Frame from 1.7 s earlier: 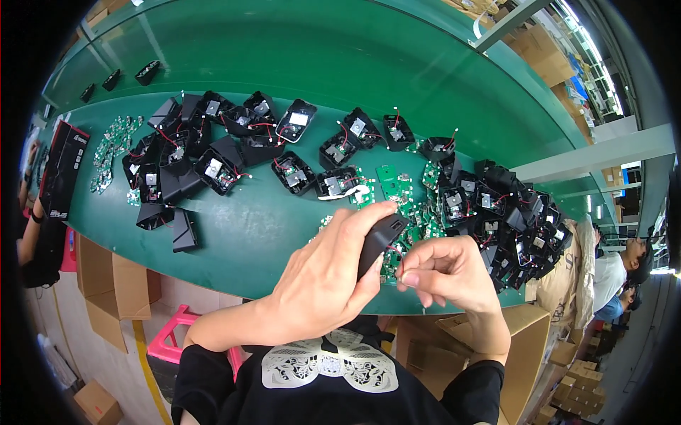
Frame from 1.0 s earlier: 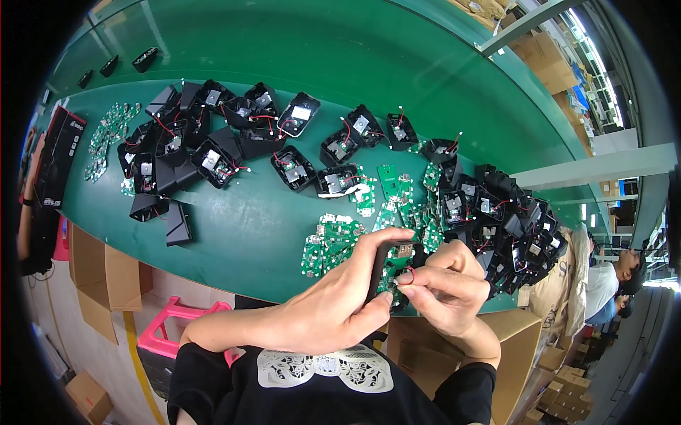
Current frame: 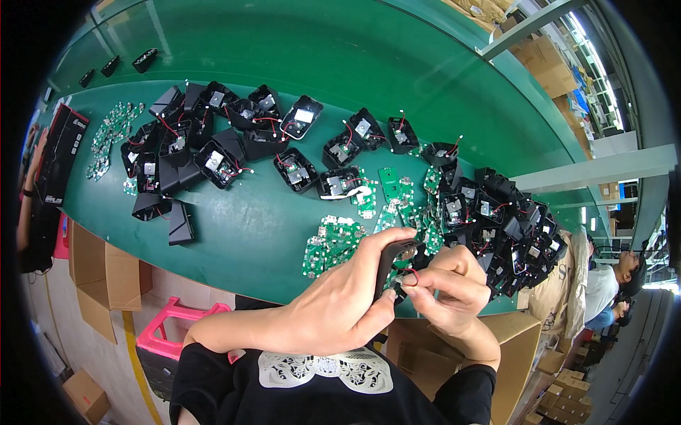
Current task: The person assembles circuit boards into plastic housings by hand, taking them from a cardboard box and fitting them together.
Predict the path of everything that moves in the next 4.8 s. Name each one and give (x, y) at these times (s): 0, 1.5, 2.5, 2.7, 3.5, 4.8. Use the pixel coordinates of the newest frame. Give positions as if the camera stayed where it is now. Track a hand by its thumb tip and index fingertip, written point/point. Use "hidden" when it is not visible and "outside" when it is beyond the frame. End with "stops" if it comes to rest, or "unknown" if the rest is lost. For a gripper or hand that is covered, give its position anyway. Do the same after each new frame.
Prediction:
black plastic housing with circuit board: (397, 268) (394, 258) (192, 59) (200, 58) (198, 44) (198, 44)
black plastic housing: (302, 117) (302, 117) (302, 117) (302, 117) (294, 119) (382, 255)
green circuit board: hidden hidden hidden hidden (388, 184) (383, 277)
left hand: (389, 294)/(401, 225) (384, 280)/(387, 214) (193, 53)/(195, 48) (200, 52)/(197, 45) (280, 114)/(304, 112) (353, 269)/(395, 229)
right hand: (402, 287)/(407, 276) (399, 270)/(401, 259) (435, 238)/(428, 224) (422, 222)/(422, 211) (396, 189)/(400, 178) (404, 280)/(392, 269)

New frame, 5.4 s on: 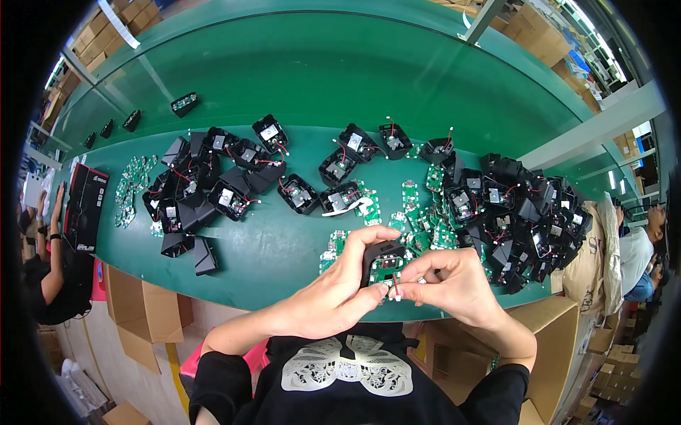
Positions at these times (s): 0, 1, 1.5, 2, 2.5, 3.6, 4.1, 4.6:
black plastic housing: (383, 262) (377, 261) (397, 268) (388, 271) (395, 273) (402, 274) (405, 281) (396, 268)
green circuit board: (387, 273) (386, 281) (390, 280) (396, 278) (404, 280) (412, 283) (405, 280) (398, 277)
left hand: (381, 285)/(388, 228) (363, 275)/(390, 215) (362, 277)/(414, 223) (386, 299)/(384, 230) (394, 297)/(396, 230) (408, 307)/(393, 231) (391, 300)/(405, 239) (385, 294)/(395, 219)
right hand: (397, 291)/(400, 278) (410, 277)/(397, 250) (402, 292)/(396, 289) (406, 294)/(405, 281) (405, 290)/(406, 278) (415, 286)/(419, 282) (408, 290)/(422, 278) (409, 286)/(407, 275)

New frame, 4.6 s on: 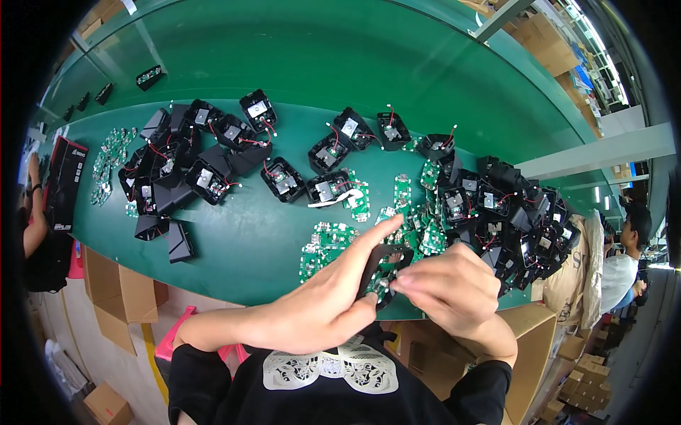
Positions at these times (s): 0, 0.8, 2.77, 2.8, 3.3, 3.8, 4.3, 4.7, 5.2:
black plastic housing: (385, 272) (383, 279) (180, 73) stops
black plastic housing: (257, 110) (257, 110) (264, 106) (267, 108) (312, 128) (365, 265) (370, 250) (380, 244) (379, 241)
green circuit board: (384, 278) hidden (180, 70) stops
green circuit board: hidden hidden hidden hidden (408, 238) (417, 230) (421, 238) (423, 231) (425, 235)
left hand: (373, 300)/(390, 220) (373, 291)/(375, 235) (235, 118)/(265, 108) (240, 120)/(267, 108) (308, 147)/(319, 122) (364, 275)/(369, 228) (374, 278)/(368, 209) (380, 277)/(377, 203) (377, 268)/(378, 198)
right hand: (398, 292)/(399, 283) (394, 290)/(399, 273) (409, 222)/(415, 210) (410, 223)/(416, 209) (424, 242)/(413, 229) (437, 221)/(424, 204) (433, 242)/(443, 220) (430, 247)/(444, 232) (433, 248)/(444, 235)

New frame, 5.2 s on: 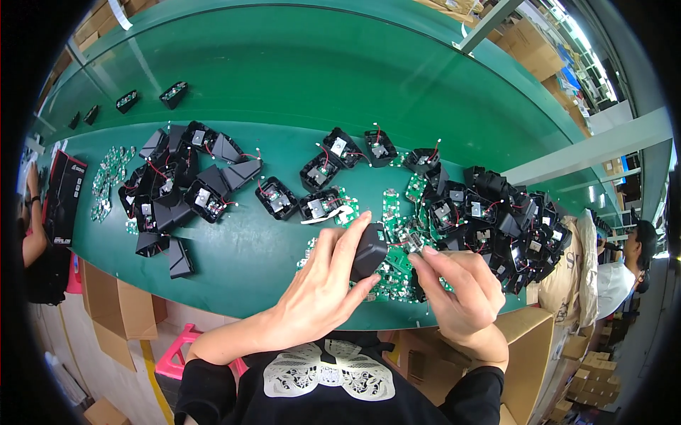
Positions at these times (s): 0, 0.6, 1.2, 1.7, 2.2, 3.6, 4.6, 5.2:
black plastic housing: (368, 252) (375, 248) (383, 262) (384, 267) (377, 273) (362, 276) (363, 267) (383, 289)
green circuit board: (412, 244) (381, 250) (385, 264) (390, 267) (383, 274) (368, 289) hidden (384, 289)
left hand: (369, 279)/(366, 212) (373, 272)/(381, 220) (382, 280)/(385, 228) (383, 278)/(385, 223) (369, 282)/(384, 238) (353, 289)/(375, 247) (353, 279)/(388, 233) (385, 315)/(382, 251)
right hand: (420, 256)/(429, 244) (387, 290)/(391, 267) (393, 303)/(393, 285) (384, 312)/(389, 293) (394, 293)/(403, 253) (395, 295)/(383, 266) (387, 297)/(383, 294) (389, 301)/(395, 290)

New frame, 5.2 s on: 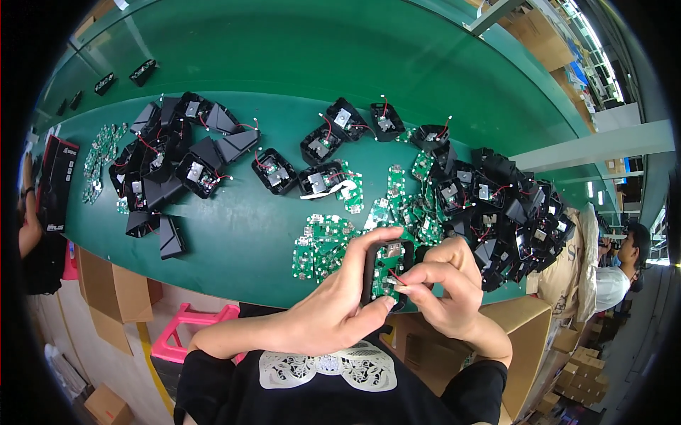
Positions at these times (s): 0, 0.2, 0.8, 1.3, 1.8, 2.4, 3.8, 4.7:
black plastic housing: (387, 272) (390, 271) (375, 272) (383, 269) (386, 267) (378, 265) (363, 262) (171, 63)
green circuit board: (388, 273) (391, 273) (378, 279) (386, 274) (389, 269) (379, 269) (364, 267) (171, 59)
left hand: (389, 301)/(387, 231) (392, 303)/(386, 226) (366, 295)/(388, 229) (371, 298)/(395, 223) (379, 302)/(395, 227) (382, 294)/(377, 220) (369, 280)/(372, 224) (300, 83)/(332, 70)
right hand: (393, 285)/(401, 274) (396, 283)/(405, 282) (405, 299)/(411, 277) (386, 296)/(390, 285) (387, 290)/(396, 279) (393, 277)/(393, 266) (372, 260)/(401, 240) (413, 198)/(420, 197)

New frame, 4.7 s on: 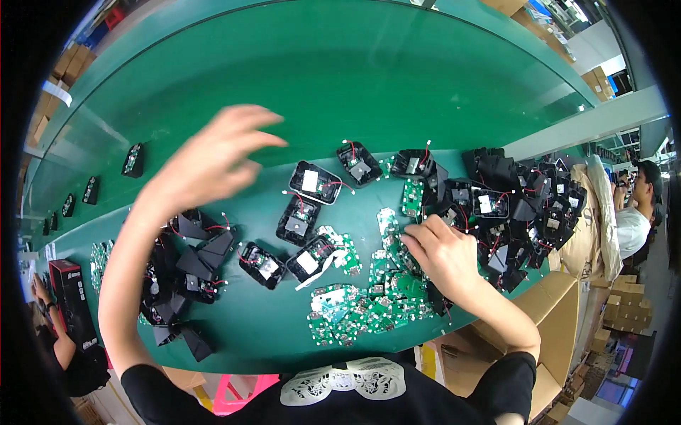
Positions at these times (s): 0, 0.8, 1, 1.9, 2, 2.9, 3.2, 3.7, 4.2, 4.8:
black plastic housing: (315, 183) (308, 238) (325, 316) (337, 276) (326, 285) (365, 335) (358, 332) (364, 340) (369, 345) (370, 343)
green circuit board: hidden hidden hidden hidden (376, 301) (396, 347) (396, 350) (388, 350) (378, 336) (376, 337)
left hand: (247, 160)/(274, 130) (300, 229)/(299, 198) (327, 300)/(318, 274) (336, 275)/(330, 245) (326, 280)/(320, 251) (349, 326)/(367, 298) (349, 324)/(359, 295) (350, 328)/(369, 302) (373, 358)/(353, 290) (372, 357)/(354, 315)
right hand: (408, 237)/(415, 233) (374, 238)/(378, 213) (374, 241)/(377, 217) (387, 275)/(377, 259) (393, 303)/(383, 299) (406, 356)/(399, 357) (406, 363)/(399, 363) (401, 363)/(393, 364) (393, 348)/(396, 340) (388, 352)/(397, 332)

